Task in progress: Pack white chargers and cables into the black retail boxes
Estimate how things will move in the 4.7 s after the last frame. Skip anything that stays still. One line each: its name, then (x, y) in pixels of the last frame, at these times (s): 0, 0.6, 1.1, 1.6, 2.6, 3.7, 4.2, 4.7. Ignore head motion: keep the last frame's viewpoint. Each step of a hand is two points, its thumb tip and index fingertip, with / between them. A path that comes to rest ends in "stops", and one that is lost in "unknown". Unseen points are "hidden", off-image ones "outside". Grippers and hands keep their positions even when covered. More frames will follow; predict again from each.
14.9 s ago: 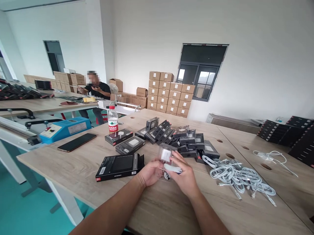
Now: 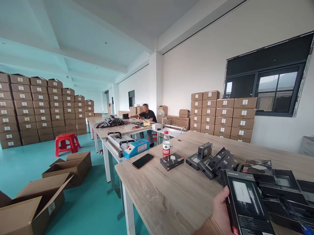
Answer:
black retail box: (246, 204) (246, 203) (235, 190) (237, 191) (250, 205) (231, 181) (241, 183) (253, 191)
blue utility knife: hidden hidden outside outside (293, 229) (300, 233) (282, 234) outside
white charger: (241, 192) (241, 191) (232, 178) (233, 180) (247, 190) (227, 173) (246, 188) (264, 201)
left hand: (223, 186)/(250, 193) (223, 185)/(246, 191) (222, 177)/(239, 183) (222, 177)/(239, 182) (231, 179)/(262, 203) (229, 178)/(234, 178) (267, 210)/(255, 193) (285, 233)/(260, 189)

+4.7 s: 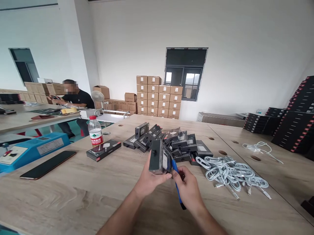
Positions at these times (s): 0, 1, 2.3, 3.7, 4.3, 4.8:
black retail box: (160, 157) (166, 167) (185, 188) hidden hidden (137, 199)
blue utility knife: (178, 181) (198, 194) stops
clear plastic wrap: hidden (154, 180) (174, 203) hidden hidden hidden
white charger: (165, 161) (163, 157) (183, 175) hidden hidden hidden
left hand: (170, 176)/(165, 153) (157, 156)/(173, 161) (179, 190)/(191, 186) unknown
right hand: (173, 168)/(172, 173) (177, 170)/(183, 185) (194, 162)/(198, 168) unknown

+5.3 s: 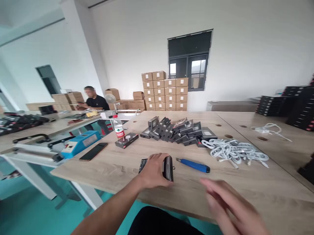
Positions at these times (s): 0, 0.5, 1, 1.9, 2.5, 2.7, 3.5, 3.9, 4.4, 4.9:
black retail box: (157, 168) (152, 155) (168, 146) (150, 147) (144, 151) stops
clear plastic tray: hidden hidden hidden (176, 143) (174, 152) (169, 145) (169, 145) (171, 150) (169, 153) (171, 152)
coiled white cable: hidden hidden hidden (168, 144) (170, 159) (168, 151) (173, 151) (187, 142) (178, 156) (186, 153)
white charger: hidden hidden hidden (179, 141) (176, 146) (169, 139) (168, 139) (169, 143) (167, 146) (168, 146)
left hand: (174, 187)/(172, 158) (164, 165)/(168, 147) (174, 157)/(178, 140) (162, 155)/(161, 137) (172, 149)/(175, 145) (169, 144)/(167, 139) (169, 148)/(170, 141) (170, 151)/(173, 144) (169, 148)/(169, 143) (170, 148)/(171, 143)

